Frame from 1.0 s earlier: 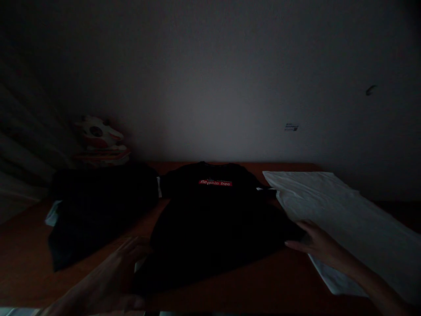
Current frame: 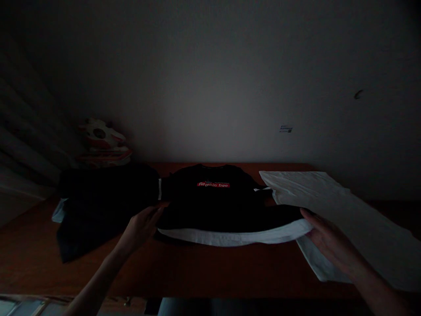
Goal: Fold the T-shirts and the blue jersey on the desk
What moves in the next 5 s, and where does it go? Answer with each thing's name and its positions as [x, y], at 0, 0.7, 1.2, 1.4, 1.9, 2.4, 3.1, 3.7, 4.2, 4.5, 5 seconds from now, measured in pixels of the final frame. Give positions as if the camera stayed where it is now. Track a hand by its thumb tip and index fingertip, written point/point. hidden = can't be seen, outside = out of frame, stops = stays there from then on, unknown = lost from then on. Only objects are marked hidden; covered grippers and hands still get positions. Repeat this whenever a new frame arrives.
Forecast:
black T-shirt with red logo and white trim: [218, 206] [218, 204] [218, 206] [217, 206] [218, 220] [218, 224] [219, 237] [218, 224] [219, 233] [216, 211] [215, 216]
left hand: [164, 209]/[164, 214] [187, 197]/[185, 193] [206, 222]/[208, 208] [207, 218]/[205, 202] [188, 188]/[190, 187] [185, 186]/[183, 184] [160, 231]/[170, 216] [159, 191]/[156, 179] [168, 193]/[170, 190] [191, 186]/[191, 177] [194, 207]/[185, 193]
right hand: [301, 210]/[288, 212] [261, 191]/[269, 189] [268, 179]/[270, 182] [248, 195]/[249, 192] [251, 189]/[254, 194] [245, 187]/[244, 185] [269, 226]/[261, 213] [284, 183]/[282, 182] [264, 191]/[262, 196] [238, 188]/[242, 180] [245, 198]/[247, 191]

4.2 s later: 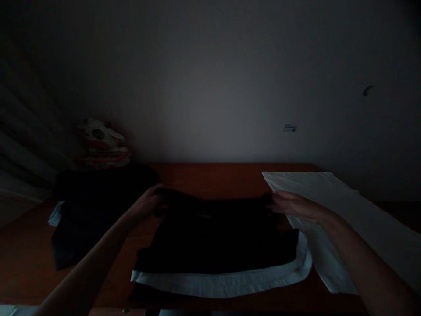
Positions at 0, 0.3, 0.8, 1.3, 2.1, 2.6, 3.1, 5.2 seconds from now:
black T-shirt with red logo and white trim: [220, 239] [217, 214] [216, 219] [214, 223] [214, 222] [214, 223] [215, 222] [220, 219]
left hand: [167, 197]/[169, 192] [191, 188]/[191, 178] [194, 210]/[185, 195] [161, 198]/[151, 203] [146, 180]/[143, 181] [152, 195]/[148, 183] [150, 200]/[148, 188] unknown
right hand: [268, 194]/[266, 199] [240, 191]/[244, 182] [247, 200]/[249, 193] [228, 204]/[227, 197] [230, 205]/[228, 199] [226, 206]/[224, 197] [185, 228]/[183, 214] [196, 209]/[196, 203]

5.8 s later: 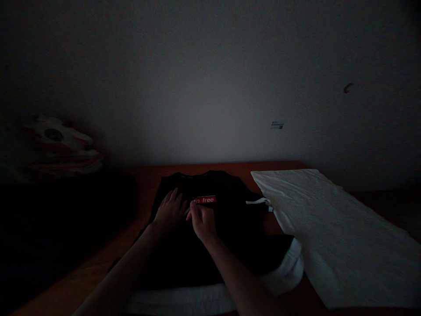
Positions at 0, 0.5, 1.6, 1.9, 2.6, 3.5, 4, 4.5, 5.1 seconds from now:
left hand: [184, 207]/[184, 199] [190, 213]/[187, 200] [186, 211]/[188, 206] [186, 211]/[189, 206] [186, 211]/[188, 206] [211, 211]/[216, 210] [236, 198]/[236, 191] [232, 190]/[230, 185] [177, 213]/[182, 206]
right hand: [192, 202]/[187, 223] [198, 199]/[194, 204] [261, 183]/[263, 191] [262, 190]/[262, 192] [244, 220]/[240, 209] [257, 218]/[253, 216] [244, 217]/[241, 215] [241, 220]/[238, 213] [237, 217]/[239, 219]

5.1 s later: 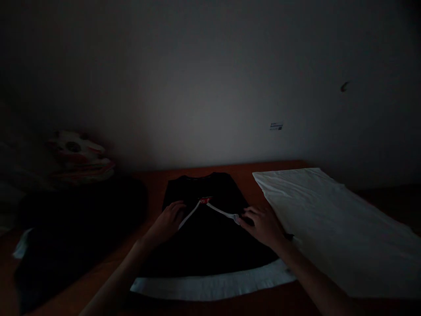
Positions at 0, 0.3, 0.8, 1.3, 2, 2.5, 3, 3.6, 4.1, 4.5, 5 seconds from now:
black T-shirt with red logo and white trim: [207, 230] [205, 232] [203, 223] [200, 226] [201, 233] [202, 246] [206, 245] [206, 238] [199, 218] [199, 219] [202, 226]
left hand: [183, 213]/[188, 207] [185, 229]/[181, 210] [175, 210]/[175, 211] [154, 248]/[155, 233] [122, 269]/[127, 257] [96, 290]/[110, 273] unknown
right hand: [239, 216]/[241, 218] [217, 217]/[220, 203] [220, 204]/[223, 199] [239, 236]/[237, 226] [288, 257]/[287, 252] [305, 270]/[302, 266] [290, 261]/[294, 264] [227, 230]/[228, 212] [228, 204]/[232, 202] [241, 221]/[244, 226] [256, 230]/[263, 235]

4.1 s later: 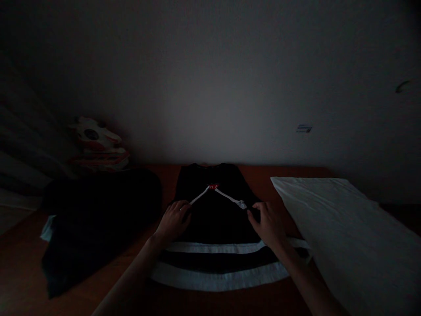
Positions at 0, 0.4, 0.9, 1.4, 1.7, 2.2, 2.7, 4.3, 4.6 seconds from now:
black T-shirt with red logo and white trim: [216, 221] [216, 222] [220, 231] [220, 235] [220, 231] [220, 231] [221, 236] [219, 252] [222, 254]
left hand: [188, 214]/[191, 207] [180, 231]/[182, 215] [178, 239]/[181, 221] [182, 232]/[182, 231] [196, 211]/[192, 199] [188, 222]/[189, 220] [159, 274]/[161, 256] outside/[107, 298] [124, 252]/[133, 239]
right hand: [247, 211]/[251, 208] [261, 230]/[264, 236] [279, 243]/[286, 250] [263, 224]/[260, 216] [240, 214]/[243, 202] [258, 217]/[255, 212] [305, 285]/[302, 273] unknown

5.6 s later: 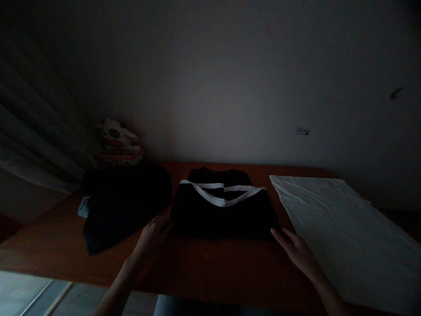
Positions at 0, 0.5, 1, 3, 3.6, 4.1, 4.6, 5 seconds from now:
black T-shirt with red logo and white trim: [223, 208] [222, 236] [223, 238] [223, 226] [226, 223] [223, 204] [221, 186] [221, 187]
left hand: [173, 222]/[168, 227] [153, 255]/[149, 256] [184, 213]/[191, 205] [163, 240]/[161, 230] [172, 210]/[161, 210] [184, 218]/[187, 210] [186, 199]/[179, 192] [182, 202]/[178, 205]
right hand: [273, 230]/[275, 234] [296, 273]/[303, 280] [277, 217]/[267, 212] unknown

